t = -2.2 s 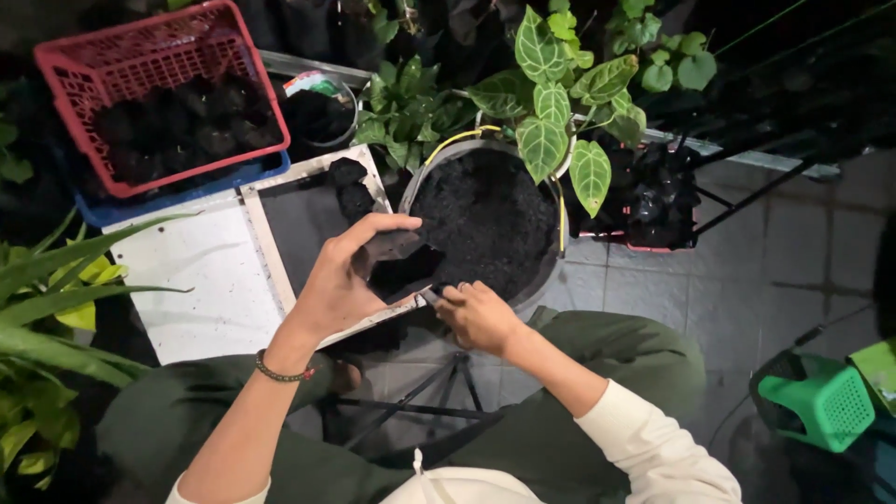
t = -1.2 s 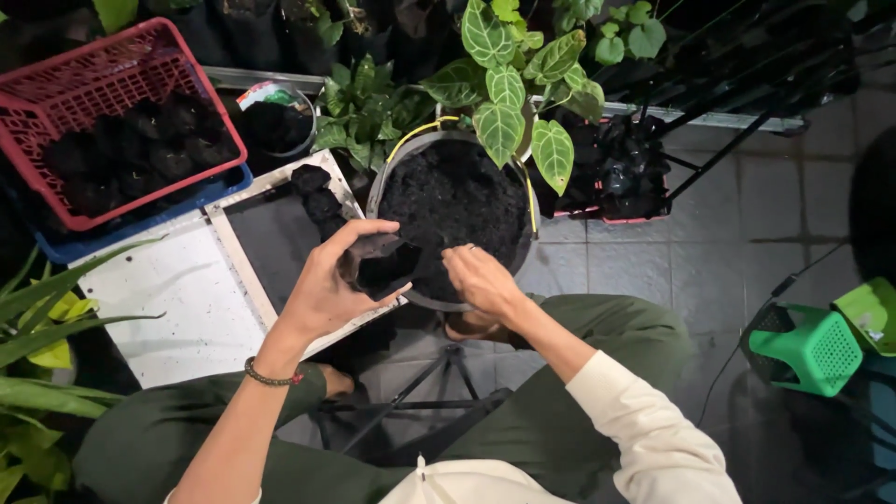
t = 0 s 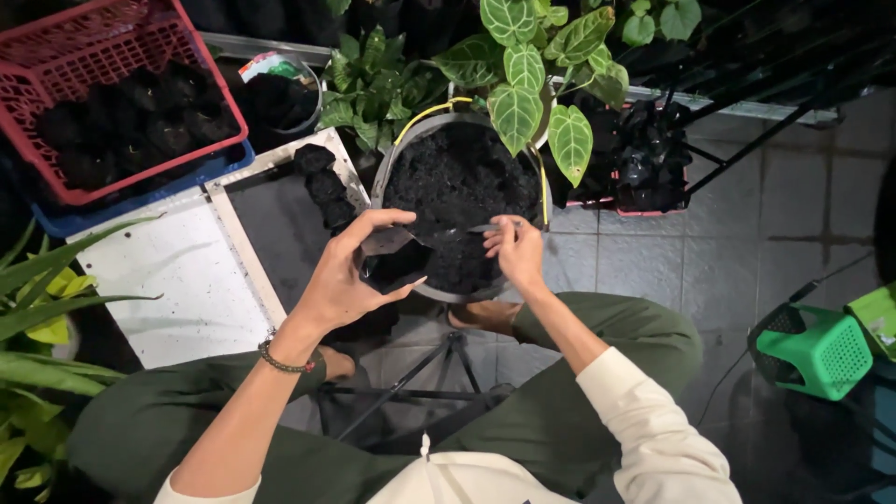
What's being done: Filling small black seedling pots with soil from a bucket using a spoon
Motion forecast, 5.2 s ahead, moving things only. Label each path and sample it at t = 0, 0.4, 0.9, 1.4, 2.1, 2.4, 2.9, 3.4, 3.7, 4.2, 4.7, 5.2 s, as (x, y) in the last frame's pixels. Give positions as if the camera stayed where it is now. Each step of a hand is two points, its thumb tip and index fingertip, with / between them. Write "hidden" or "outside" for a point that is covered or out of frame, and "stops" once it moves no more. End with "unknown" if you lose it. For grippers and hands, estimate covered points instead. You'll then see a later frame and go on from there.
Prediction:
small black seedling pot: (393, 259) (395, 257) (393, 246) (393, 234) (428, 248) (424, 249) (416, 249) (415, 255) (416, 251) (415, 245) (414, 248) (400, 236)
metal spoon: (476, 230) (466, 223) (477, 218) (537, 224) (497, 248) (471, 261) (473, 264) (467, 270) (455, 274) (457, 270) (440, 281) (489, 246)
left hand: (415, 282)/(416, 218) (414, 280)/(413, 217) (413, 270)/(408, 210) (408, 258)/(396, 198) (440, 281)/(439, 215) (445, 275)/(444, 217) (436, 274)/(439, 207) (435, 265)/(434, 211) (429, 273)/(428, 210) (427, 270)/(425, 207) (428, 275)/(425, 208) (434, 275)/(428, 216)
right hand: (507, 219)/(494, 221) (476, 228)/(468, 221) (514, 211)/(498, 212) (603, 210)/(563, 217) (531, 238)/(509, 241) (483, 269)/(475, 264) (518, 284)/(501, 277) (494, 306)/(478, 298) (484, 297)/(469, 298) (495, 331)/(464, 301) (476, 310)/(455, 310) (518, 273)/(501, 268)

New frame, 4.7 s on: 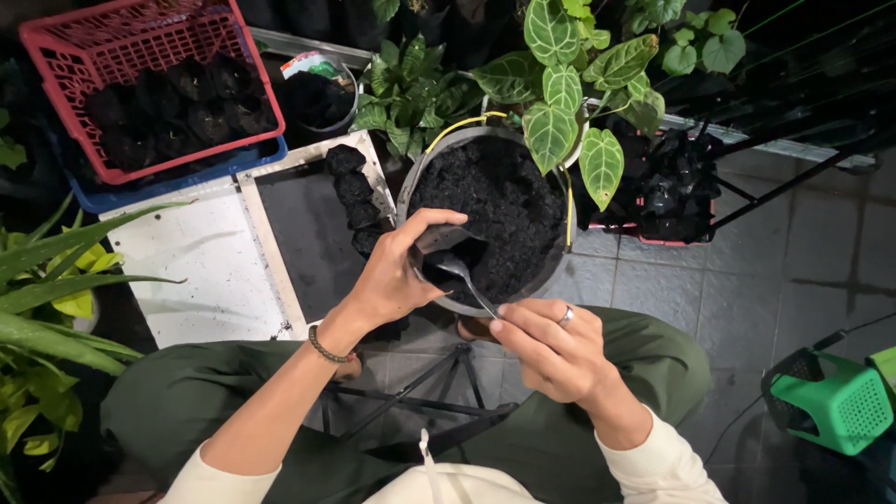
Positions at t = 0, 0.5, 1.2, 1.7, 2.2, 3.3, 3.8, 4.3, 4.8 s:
small black seedling pot: (448, 256) (435, 243) (443, 250) (443, 249) (445, 249) (453, 252) (453, 259) (451, 261) (443, 255)
metal spoon: (476, 293) (525, 262) (526, 221) (508, 233) (500, 236) (546, 262) (504, 273) (493, 286) (496, 283)
left hand: (459, 283)/(464, 218) (464, 285)/(466, 226) (461, 277)/(436, 224) (467, 287)/(450, 232) (465, 281)/(464, 222) (457, 279)/(462, 218) (473, 280)/(481, 220) (466, 282)/(473, 218) (465, 275)/(466, 211)
right hand: (510, 326)/(489, 323) (552, 291)/(535, 285) (556, 222)/(544, 218) (518, 229)/(509, 226) (523, 230)/(510, 230) (599, 254)/(575, 258) (531, 297)/(517, 288) (521, 326)/(508, 312) (526, 338)/(505, 320)

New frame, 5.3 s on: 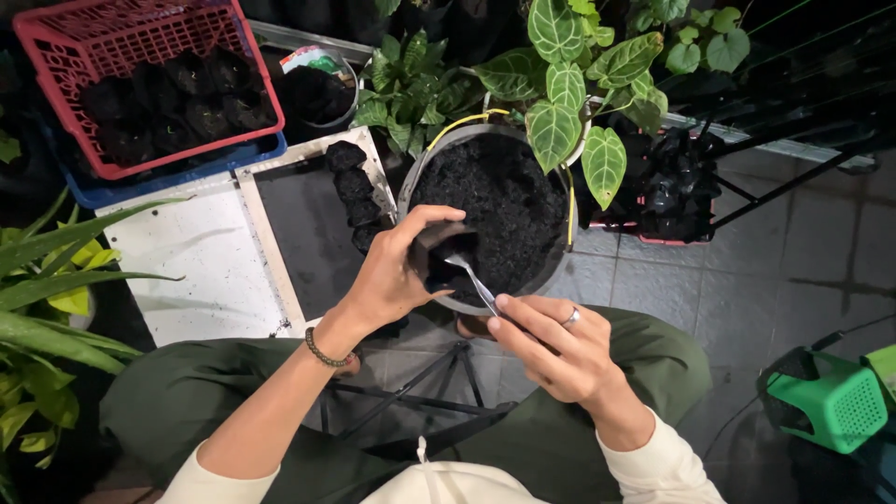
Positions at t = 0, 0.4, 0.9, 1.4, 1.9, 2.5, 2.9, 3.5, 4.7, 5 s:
small black seedling pot: (444, 256) (445, 255) (444, 262) (445, 256) (444, 256) (433, 245) (461, 266) (466, 277) (437, 252) (438, 247)
metal spoon: (482, 288) (495, 287) (480, 294) (483, 306) (484, 292) (579, 246) (524, 266) (525, 279) (507, 249) (547, 238)
left hand: (465, 277)/(467, 209) (456, 286)/(463, 217) (458, 293)/(468, 225) (460, 270)/(461, 209) (459, 266)/(459, 202) (455, 262)/(453, 198) (468, 286)/(477, 222) (466, 313)/(479, 236) (467, 281)/(454, 216) (454, 275)/(446, 209)
right hand: (520, 344)/(488, 322) (518, 325)/(510, 324) (500, 329)/(494, 330) (518, 350)/(498, 332) (522, 341)/(501, 321) (647, 264)/(608, 256) (498, 276)/(506, 264) (496, 267)/(495, 261) (533, 240)/(513, 244) (601, 232)/(569, 232)

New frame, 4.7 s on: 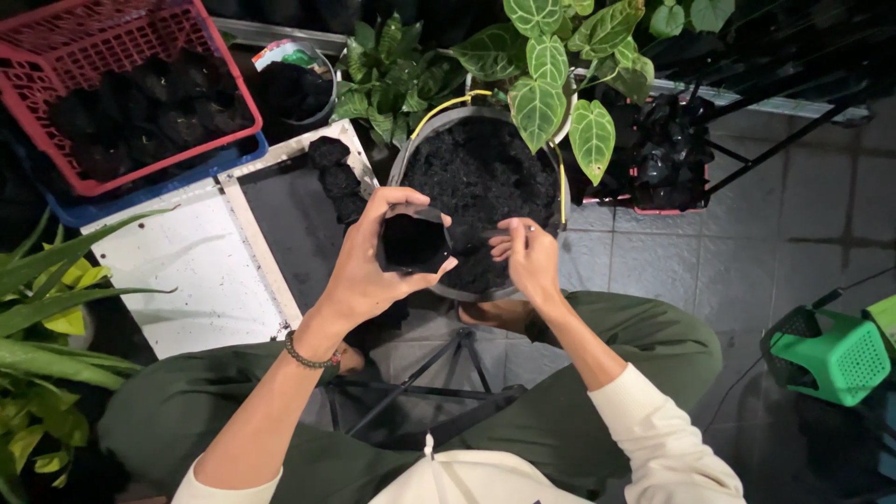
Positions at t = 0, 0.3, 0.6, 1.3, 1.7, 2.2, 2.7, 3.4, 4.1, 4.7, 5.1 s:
small black seedling pot: (414, 241) (417, 236) (425, 239) (428, 240) (434, 249) (429, 247) stops
metal spoon: (494, 234) (531, 219) (553, 237) (536, 253) (486, 261) (462, 273) (466, 271) (447, 287) (454, 290) (468, 273) (474, 270)
left hand: (448, 268)/(429, 202) (435, 262)/(421, 196) (431, 269)/(427, 206) (432, 264)/(421, 206) (451, 280)/(444, 221) (447, 274)/(435, 209) (451, 274)/(438, 206) (446, 275)/(436, 201) stops
right hand: (519, 223)/(500, 228) (584, 209)/(552, 211) (626, 223)/(582, 231) (603, 242)/(565, 250) (509, 272)/(499, 264) (491, 307)/(474, 298) (499, 315)/(479, 299) (494, 329)/(467, 317) (502, 330)/(476, 318) (511, 320)/(475, 308) (512, 309)/(483, 302)

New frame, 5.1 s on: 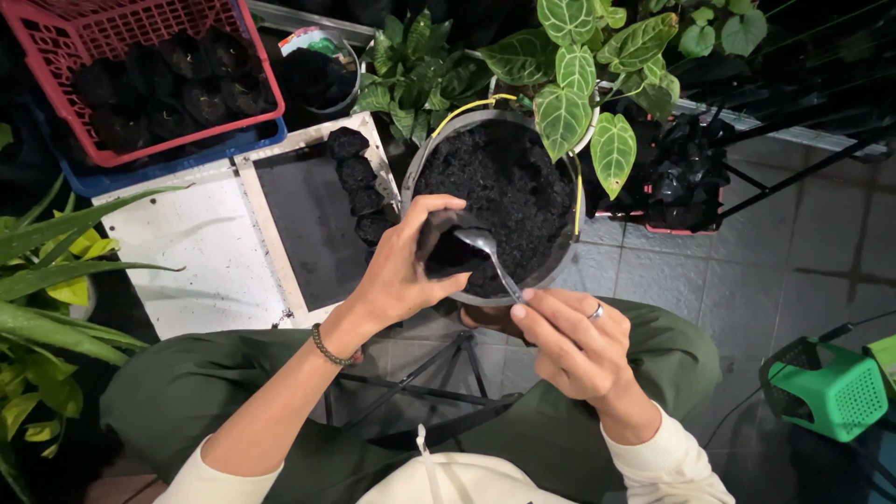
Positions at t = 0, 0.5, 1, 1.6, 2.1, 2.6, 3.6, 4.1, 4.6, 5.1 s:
metal spoon: (503, 274) (501, 279) (501, 285) (492, 286) (495, 290) (485, 292) (494, 293) (495, 291) (501, 277) (541, 256)
left hand: (471, 267)/(465, 199) (472, 276)/(474, 211) (466, 270)/(474, 207) (470, 263)/(470, 198) (470, 280)/(454, 214) (466, 261)/(470, 203) (457, 267)/(471, 210) (462, 268)/(473, 214) (464, 271)/(473, 214) (457, 270)/(466, 209)
right hand: (539, 317)/(510, 307) (547, 318)/(516, 311) (548, 321)/(522, 314) (543, 335)/(510, 317) (543, 314)/(522, 313) (536, 337)/(498, 324) (540, 320)/(520, 318) (538, 327)/(508, 323) (551, 322)/(509, 312) (624, 287)/(586, 269)

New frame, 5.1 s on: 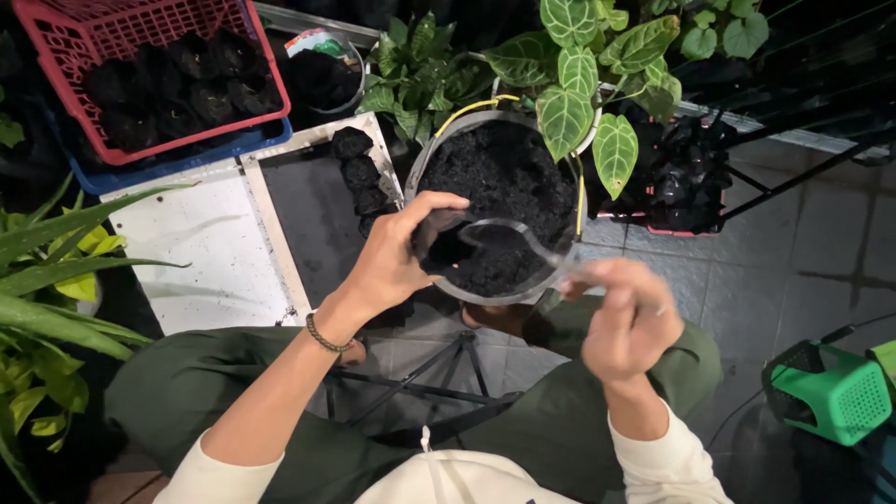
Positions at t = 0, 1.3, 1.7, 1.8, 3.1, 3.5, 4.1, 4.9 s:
small black seedling pot: (444, 241) (428, 224) (434, 224) (446, 228) (452, 249) stops
metal spoon: (540, 252) (514, 222) (576, 222) (592, 237) (492, 283) (496, 294) (499, 283) (505, 283)
left hand: (458, 266)/(466, 205) (459, 244)/(444, 184) (452, 249)/(446, 184) (454, 257)/(451, 195) (467, 273)/(471, 209) (468, 273)/(470, 206) (465, 266)/(469, 206) (475, 257)/(470, 199)
right hand: (624, 283)/(586, 265) (543, 218)/(528, 217) (631, 223)/(604, 219) (653, 237)/(622, 233) (531, 317)/(514, 309) (538, 339)/(515, 326) (544, 329)/(511, 316) (549, 327)/(515, 320)

